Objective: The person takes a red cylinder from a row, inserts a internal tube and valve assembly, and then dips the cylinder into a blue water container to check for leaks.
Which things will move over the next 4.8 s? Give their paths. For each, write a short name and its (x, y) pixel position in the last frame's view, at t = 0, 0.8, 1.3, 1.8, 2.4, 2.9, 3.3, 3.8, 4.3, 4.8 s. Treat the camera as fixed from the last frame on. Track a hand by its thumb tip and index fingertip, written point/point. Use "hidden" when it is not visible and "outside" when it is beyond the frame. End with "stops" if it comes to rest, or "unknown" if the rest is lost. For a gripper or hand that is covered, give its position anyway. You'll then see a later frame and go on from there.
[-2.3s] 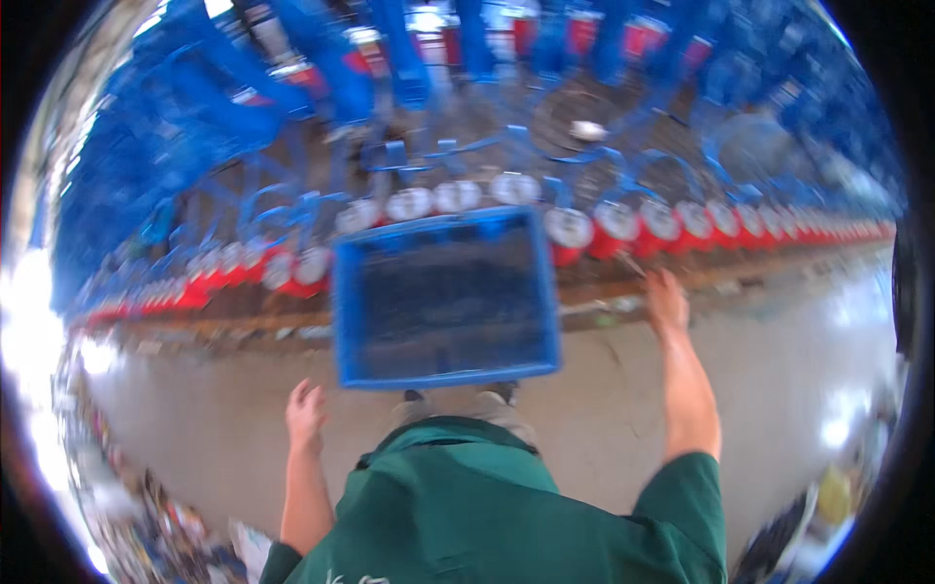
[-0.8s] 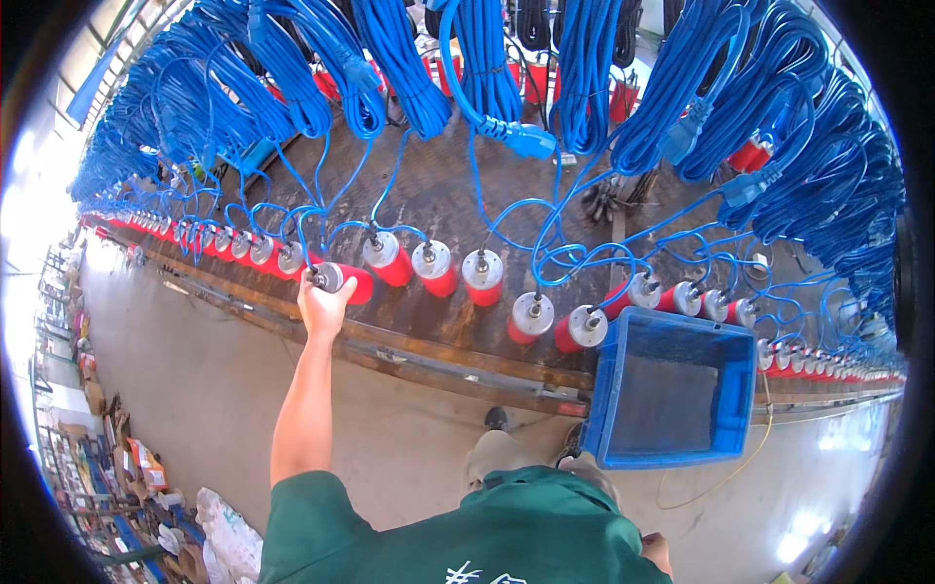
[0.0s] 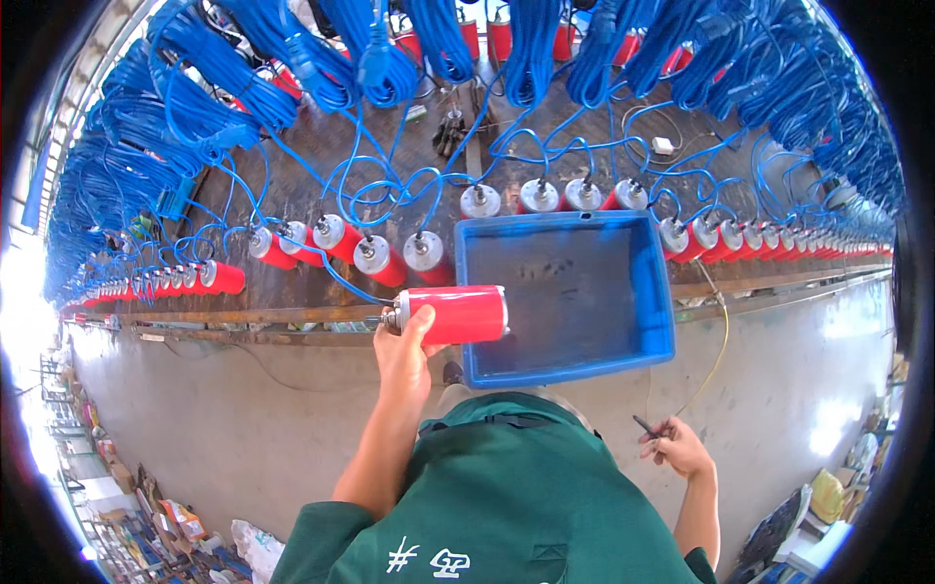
metal T-handle valve tube: (652, 432) (534, 327) (516, 329) (528, 325) (530, 324) (525, 329) (518, 329) (530, 326) (534, 329) (526, 324)
left hand: (425, 302)/(424, 292) (406, 295)/(427, 291) (404, 296)/(421, 290) (409, 297)/(425, 292) (412, 295)/(429, 291) (407, 295)/(420, 290) (402, 296)/(417, 290) (417, 298)/(435, 297) (420, 297)/(434, 297) (409, 297)/(428, 295)
right hand: (655, 437)/(655, 427) (549, 331)/(542, 314) (540, 339)/(527, 326) (554, 322)/(550, 319) (559, 310)/(562, 328) (540, 306)/(534, 303) (529, 319)/(535, 330) (544, 309)/(537, 298) (546, 307)/(549, 322) (539, 314)/(534, 310)

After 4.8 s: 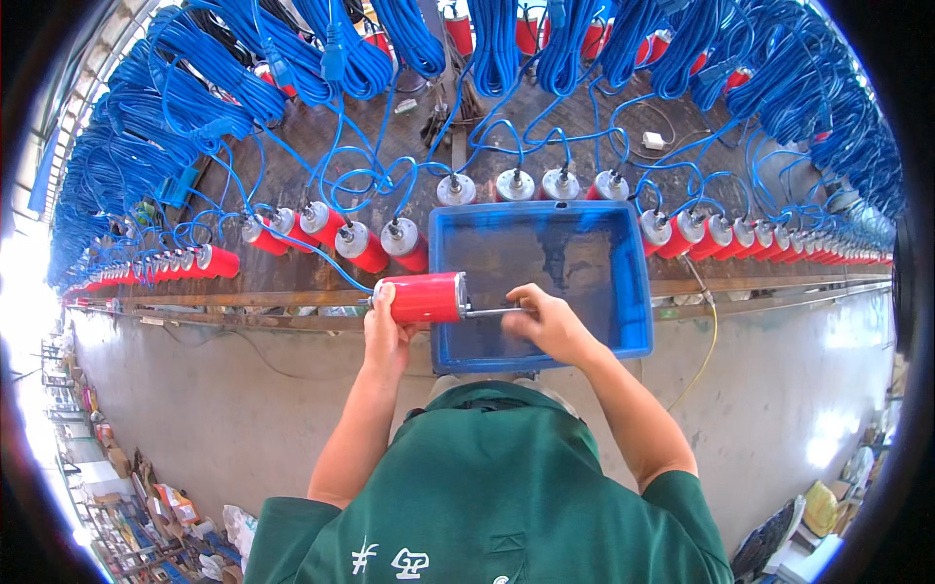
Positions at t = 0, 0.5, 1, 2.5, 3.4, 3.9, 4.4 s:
red cylinder with blue cable: (421, 298) (418, 297) (411, 297) (421, 297) (421, 296) (431, 290) (522, 281)
metal T-handle valve tube: (500, 311) (500, 309) (497, 308) (497, 303) (500, 303) (510, 298) (584, 304)
yellow air hose with metal nozzle: (704, 291) (704, 291) (704, 291) (570, 365) (560, 367) (692, 326) (707, 313)
left hand: (385, 279)/(406, 279) (382, 280)/(403, 277) (374, 280)/(388, 275) (379, 281)/(402, 276) (385, 281)/(402, 278) (409, 276)/(401, 272) (511, 256)/(503, 259)
right hand: (512, 301)/(509, 298) (504, 329)/(506, 279) (527, 312)/(525, 280) (547, 289)/(539, 289) (542, 281)/(533, 288) (694, 265)/(697, 235) (704, 318)/(704, 322)

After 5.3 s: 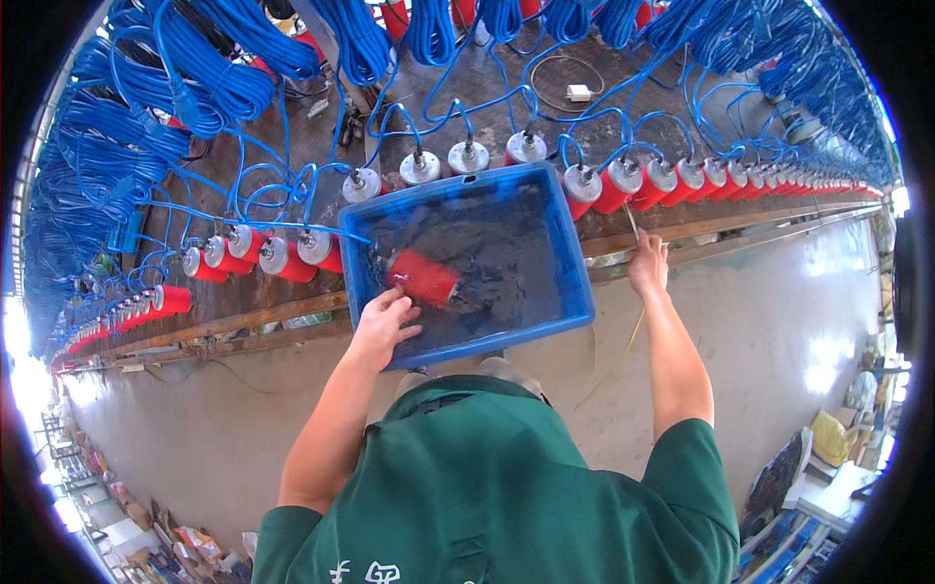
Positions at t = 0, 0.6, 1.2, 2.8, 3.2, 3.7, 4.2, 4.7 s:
left hand: (408, 295)/(404, 284) (422, 334)/(422, 317) (424, 331)/(424, 317) (424, 330)/(424, 315) (424, 330)/(424, 315) (418, 317)/(421, 295) (421, 283)/(445, 258) (404, 297)/(439, 245)
right hand: (639, 251)/(638, 225) (583, 267)/(588, 244) (586, 267)/(591, 244) (585, 268)/(590, 244) (585, 268)/(590, 244) (584, 268)/(589, 246) (578, 267)/(584, 244) (571, 265)/(580, 244)

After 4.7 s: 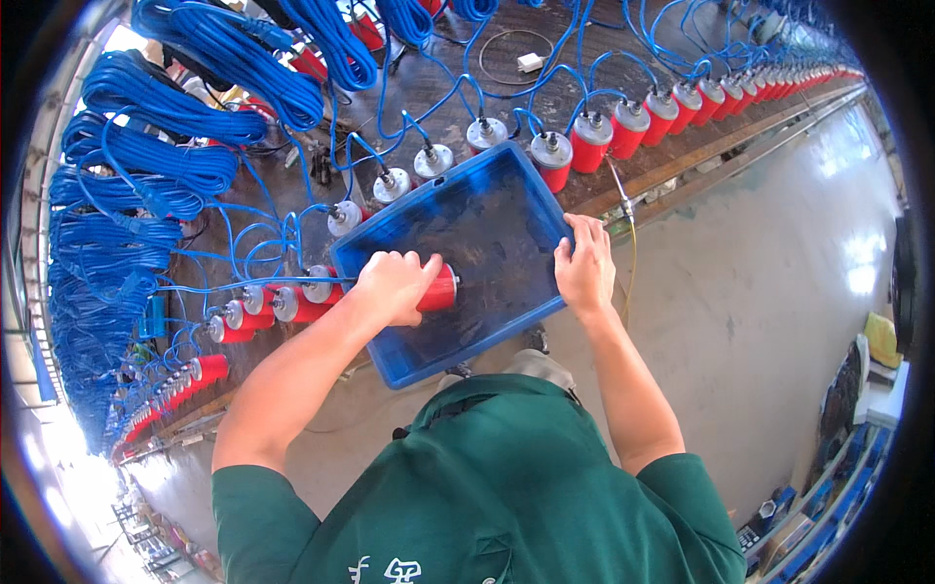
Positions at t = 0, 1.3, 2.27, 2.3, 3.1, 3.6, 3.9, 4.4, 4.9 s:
red cylinder with blue cable: (421, 288) (365, 329) (368, 330) (368, 331) (368, 332) (367, 334) (367, 333) (372, 333) (375, 332)
metal T-handle valve tube: hidden (421, 300) (417, 307) (417, 305) (413, 312) (412, 313) (415, 312) (396, 312) (410, 313)
left hand: (413, 311)/(433, 253) (380, 352)/(370, 290) (379, 353)/(371, 290) (379, 353)/(371, 290) (381, 352)/(375, 291) (381, 351)/(375, 290) (381, 351)/(375, 290) (385, 350)/(363, 292) (343, 349)/(347, 324)
right hand: (566, 235)/(569, 211) (442, 299)/(448, 298) (441, 303)/(437, 291) (443, 305)/(434, 288) (425, 309)/(434, 298) (427, 315)/(432, 298) (436, 310)/(433, 290) (389, 327)/(394, 298) (407, 331)/(404, 296)

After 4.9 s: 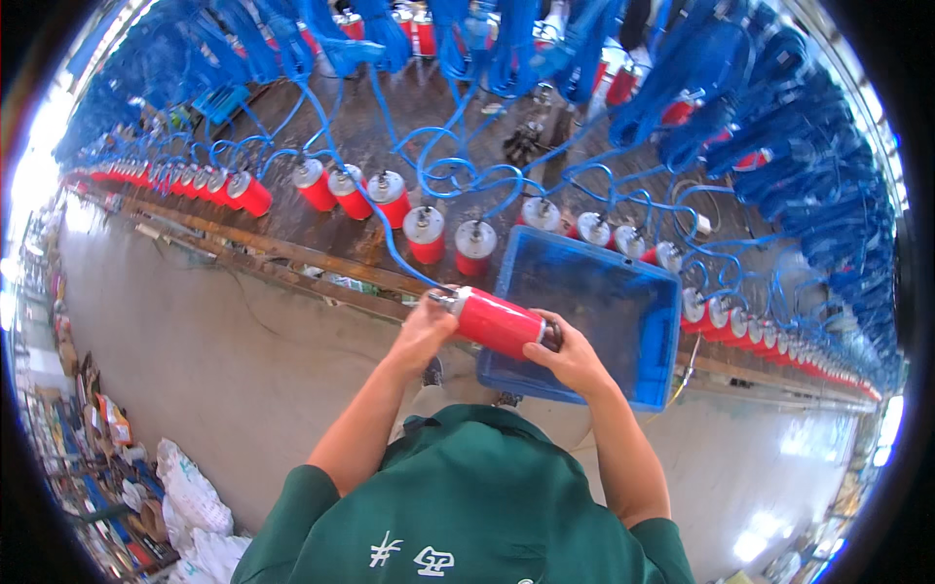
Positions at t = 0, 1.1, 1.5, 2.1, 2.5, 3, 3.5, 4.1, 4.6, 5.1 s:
red cylinder with blue cable: (500, 323) (274, 205) (286, 196) stops
red cylinder with blue cable: (314, 184) (314, 184) (314, 184) (322, 185) (309, 223) (428, 308) (482, 313) stops
metal T-handle valve tube: (552, 336) (585, 349) (582, 368) (567, 369) (565, 362) (576, 350) (571, 353) (547, 350) stops
left hand: (461, 312)/(459, 288) (287, 197)/(263, 184) (300, 188)/(273, 176) (343, 179)/(317, 160) (321, 216)/(302, 209) (392, 285)/(396, 275) (443, 275)/(459, 284) stops
right hand: (526, 344)/(530, 311) (559, 341)/(566, 327) (559, 361)/(568, 348) (566, 367)/(569, 367) (555, 365)/(560, 358) (580, 355)/(570, 338) (582, 367)/(582, 350) (554, 358)/(555, 342) (558, 357)/(556, 339) (573, 345)/(569, 354)

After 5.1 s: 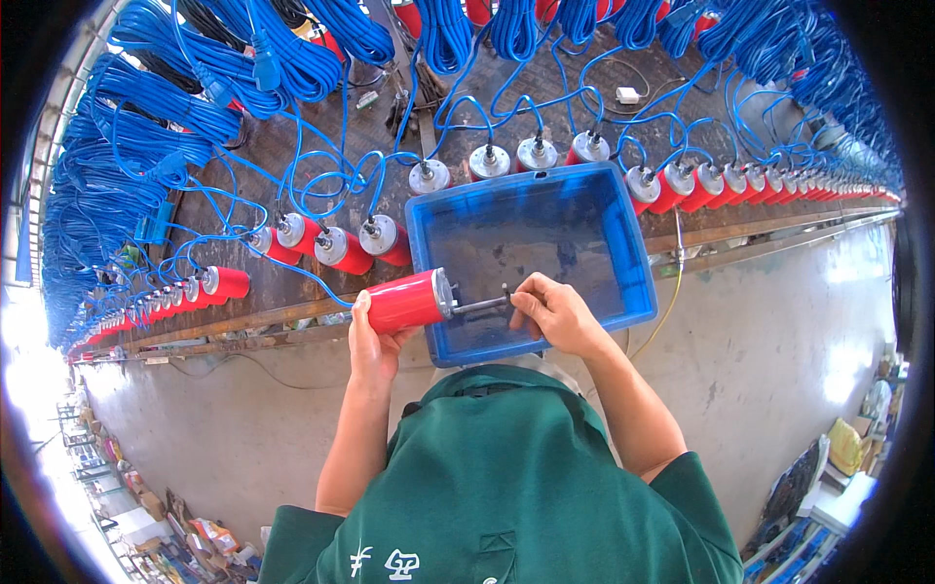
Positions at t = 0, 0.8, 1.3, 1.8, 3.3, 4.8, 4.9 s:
yellow air hose with metal nozzle: (681, 253) (681, 253) (681, 253) (681, 253) (681, 253) (676, 232) (685, 234)
right hand: (515, 290)/(519, 299) (514, 286)/(521, 299) (508, 296)/(511, 300) (508, 285)/(503, 276) (507, 298)/(505, 278) (669, 235)/(677, 232) (672, 236)/(678, 232)

